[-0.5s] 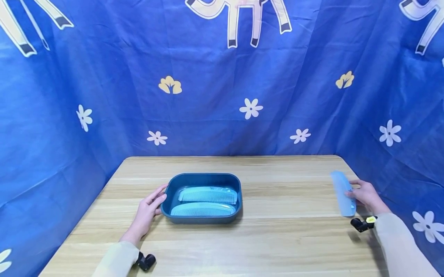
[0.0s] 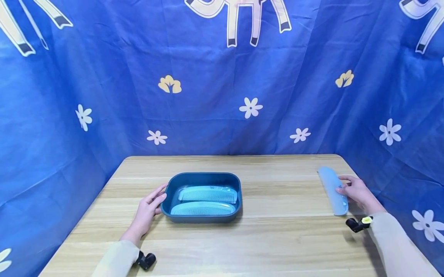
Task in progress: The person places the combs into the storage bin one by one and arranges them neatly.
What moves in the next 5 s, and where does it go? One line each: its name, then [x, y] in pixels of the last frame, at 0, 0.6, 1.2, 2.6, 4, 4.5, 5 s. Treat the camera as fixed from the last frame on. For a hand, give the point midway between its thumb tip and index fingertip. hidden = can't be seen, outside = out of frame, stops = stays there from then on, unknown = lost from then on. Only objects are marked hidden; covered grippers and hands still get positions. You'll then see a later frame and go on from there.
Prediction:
light blue plastic comb: [334, 191] [324, 184] [315, 182] [283, 185] [244, 186] [229, 186] [217, 184]
right hand: [327, 184] [318, 178] [309, 175] [275, 176] [234, 177] [219, 177] [207, 174]

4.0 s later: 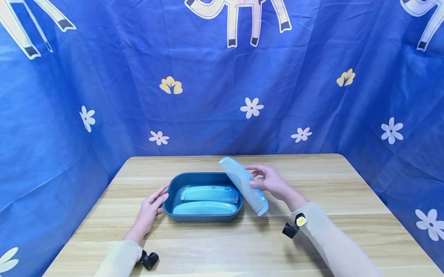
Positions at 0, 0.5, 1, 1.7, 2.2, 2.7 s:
light blue plastic comb: [245, 185] [230, 185] [218, 184] [210, 193] [207, 202] [207, 202]
right hand: [235, 176] [220, 177] [208, 174] [201, 185] [197, 194] [197, 197]

